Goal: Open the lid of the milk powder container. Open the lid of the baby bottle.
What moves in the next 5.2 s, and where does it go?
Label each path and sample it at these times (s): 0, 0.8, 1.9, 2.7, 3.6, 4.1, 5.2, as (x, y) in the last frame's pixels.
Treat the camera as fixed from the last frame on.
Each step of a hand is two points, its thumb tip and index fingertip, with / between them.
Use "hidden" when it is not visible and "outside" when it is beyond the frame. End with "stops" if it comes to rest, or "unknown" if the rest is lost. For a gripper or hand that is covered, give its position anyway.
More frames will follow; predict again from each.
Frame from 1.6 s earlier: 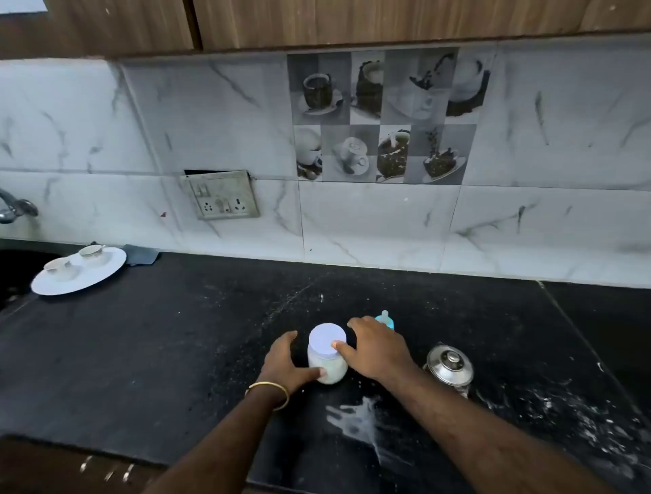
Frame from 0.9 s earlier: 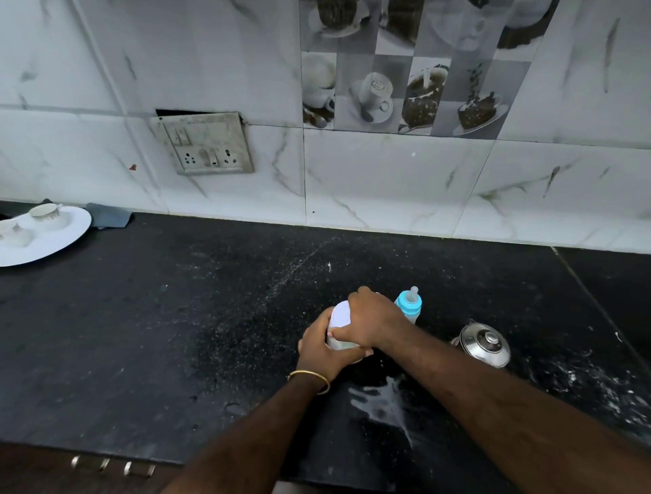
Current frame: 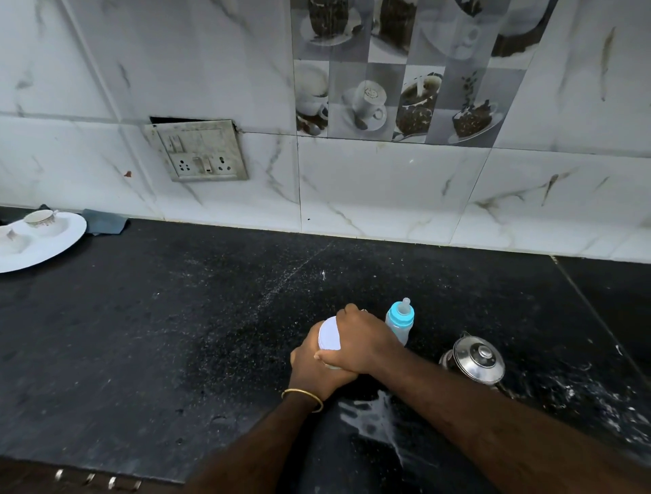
lavender jar lid: (335, 334) (335, 341) (337, 383) (312, 403) (316, 403) stops
translucent baby bottle: (399, 330) (399, 330) (399, 330) (399, 330) (399, 330) (409, 338) (416, 346)
blue bottle cap with teat: (402, 312) (402, 312) (402, 312) (402, 312) (402, 312) (417, 311) (428, 326)
left hand: (366, 369)/(340, 325) (361, 384)/(338, 329) (281, 376)/(300, 351) (299, 367)/(314, 351) (401, 347)/(395, 319) (438, 370)/(385, 329) (447, 365)/(423, 342)
right hand: (315, 351)/(337, 319) (332, 363)/(328, 319) (320, 415)/(345, 370) (297, 431)/(318, 386) (404, 304)/(418, 288) (405, 321)/(422, 309) (422, 343)/(414, 309)

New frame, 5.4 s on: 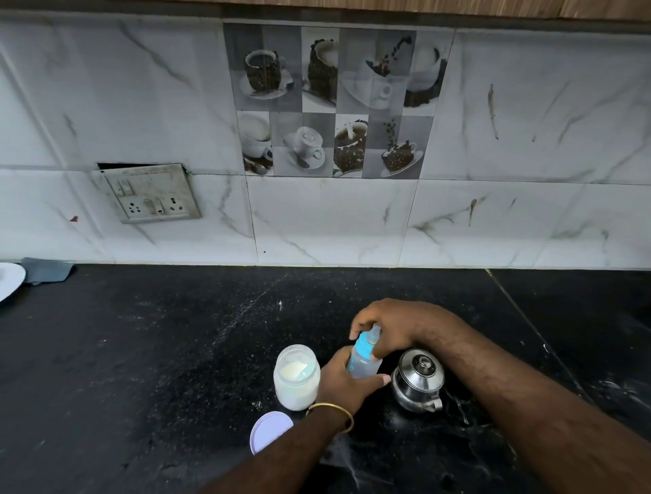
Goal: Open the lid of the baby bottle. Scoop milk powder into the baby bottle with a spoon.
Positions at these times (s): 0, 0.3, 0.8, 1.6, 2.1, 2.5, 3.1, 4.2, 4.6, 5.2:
translucent baby bottle: (363, 364) (365, 363) (360, 379) (336, 370) (245, 361) (246, 370) (250, 360) (246, 355) (247, 351) (255, 331)
blue bottle cap with teat: (367, 342) (370, 343) (373, 323) (362, 361) (337, 365) stops
pale green measuring scoop: (303, 370) (303, 370) (303, 370) (303, 370) (303, 370) (299, 370) (293, 369) (308, 357) (311, 361) (318, 327)
left hand: (391, 381)/(368, 361) (395, 384)/(372, 360) (391, 406)/(363, 380) (370, 383)/(345, 358) (266, 369)/(244, 343) (266, 381)/(247, 354) (269, 367)/(251, 350) (266, 360)/(248, 346) (269, 357)/(251, 343) (278, 339)/(257, 319)
right hand: (371, 358)/(354, 338) (375, 360)/(363, 342) (378, 343)/(359, 314) (364, 368)/(348, 355) (298, 358)/(295, 354) (305, 349)/(299, 341) (293, 356)/(298, 351) (320, 340)/(322, 350) (323, 345)/(327, 360) (335, 317)/(334, 320)

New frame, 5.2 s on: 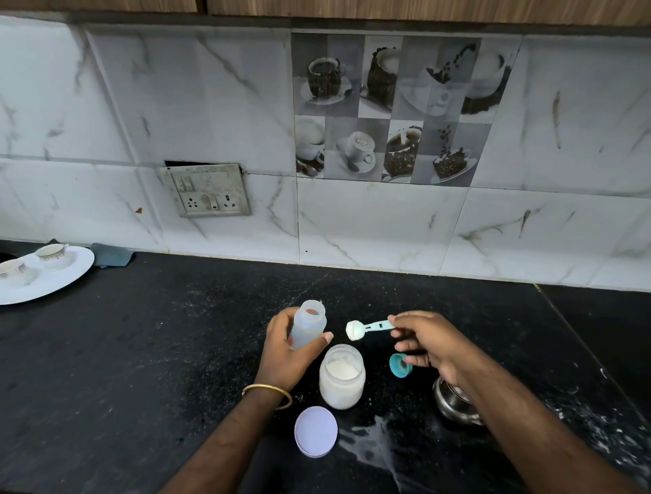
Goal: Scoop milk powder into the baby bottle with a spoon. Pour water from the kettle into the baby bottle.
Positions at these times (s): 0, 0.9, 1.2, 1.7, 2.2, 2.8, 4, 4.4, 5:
translucent baby bottle: (307, 326) (346, 328) (347, 329) (346, 330) (346, 331) (346, 331) (316, 327) (358, 323) (414, 385)
pale green measuring scoop: (368, 328) (365, 299) (361, 305) (359, 309) (360, 309) (361, 314) (345, 369) (347, 368) (350, 367)
left hand: (331, 336)/(312, 314) (370, 342)/(349, 318) (371, 342)/(350, 318) (371, 342)/(350, 319) (370, 343)/(349, 320) (371, 343)/(351, 320) (336, 343)/(317, 320) (378, 339)/(357, 309) (426, 406)/(419, 386)
right hand: (387, 319)/(385, 322) (389, 290)/(384, 301) (386, 305)/(380, 304) (385, 315)/(379, 313) (385, 315)/(379, 316) (383, 315)/(377, 319) (345, 367)/(345, 365) (380, 344)/(384, 326) (484, 372)/(489, 358)

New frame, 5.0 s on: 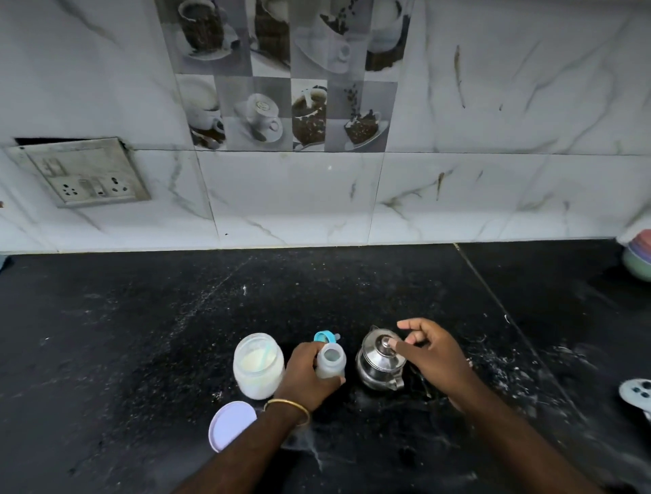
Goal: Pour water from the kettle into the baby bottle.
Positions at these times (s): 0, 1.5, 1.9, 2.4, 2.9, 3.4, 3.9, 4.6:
translucent baby bottle: (331, 364) (336, 364) (335, 360) (335, 350) (341, 352) stops
small steel kettle: (381, 360) (378, 357) (379, 357) (389, 357) (393, 347) (386, 337) (384, 332) (382, 329)
left hand: (343, 382)/(335, 363) (353, 381)/(340, 356) (353, 377)/(339, 354) (355, 367)/(338, 339) (360, 370)/(346, 341) stops
right hand: (392, 342)/(397, 326) (394, 373)/(384, 392) (395, 367)/(389, 388) (410, 355)/(421, 381) (399, 332)/(432, 349) (376, 319)/(417, 325) (372, 317)/(410, 319) (367, 315)/(405, 318)

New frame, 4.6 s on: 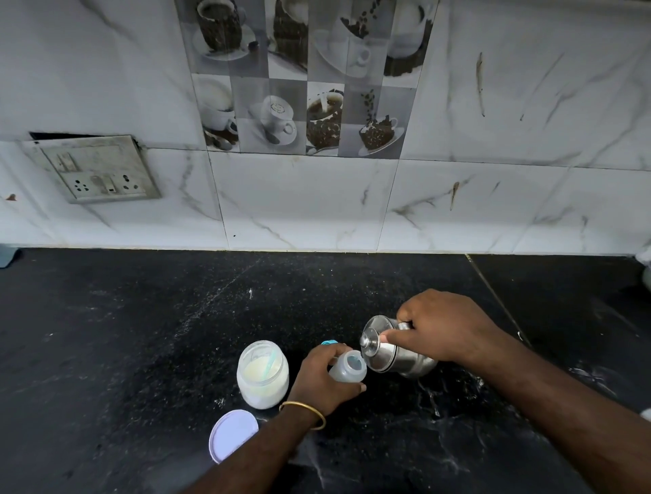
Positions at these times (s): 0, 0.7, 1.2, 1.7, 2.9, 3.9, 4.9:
right hand: (379, 329)/(418, 335) (378, 328)/(401, 325) (377, 329)/(388, 320) (377, 329)/(390, 320) (376, 326)/(390, 319) (376, 331)/(387, 323) (386, 338)/(419, 350)

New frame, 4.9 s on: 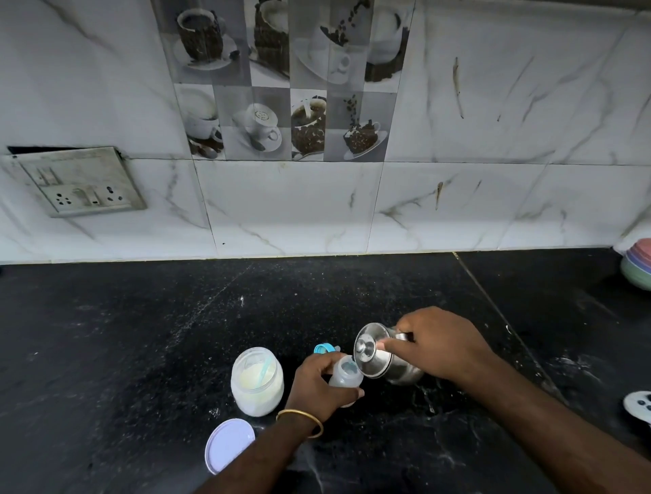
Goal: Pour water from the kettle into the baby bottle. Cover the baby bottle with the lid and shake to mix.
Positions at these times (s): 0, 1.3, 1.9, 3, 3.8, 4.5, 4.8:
translucent baby bottle: (345, 378) (333, 383) (319, 391) (341, 380) (343, 380) (340, 393) (338, 385)
blue bottle cap with teat: (324, 349) (324, 349) (320, 346) (348, 356) (350, 354) (348, 359) (350, 346)
small steel kettle: (388, 354) (400, 381) stops
left hand: (363, 397)/(350, 364) (352, 404)/(335, 372) (338, 411)/(320, 378) (365, 392)/(352, 357) (355, 387)/(352, 354) (331, 387)/(362, 366) (334, 372)/(371, 354)
right hand: (378, 338)/(411, 348) (355, 333)/(357, 308) (327, 358)/(309, 339) (349, 372)/(342, 343) (365, 345)/(337, 358) (356, 346)/(353, 361) (364, 331)/(359, 347)

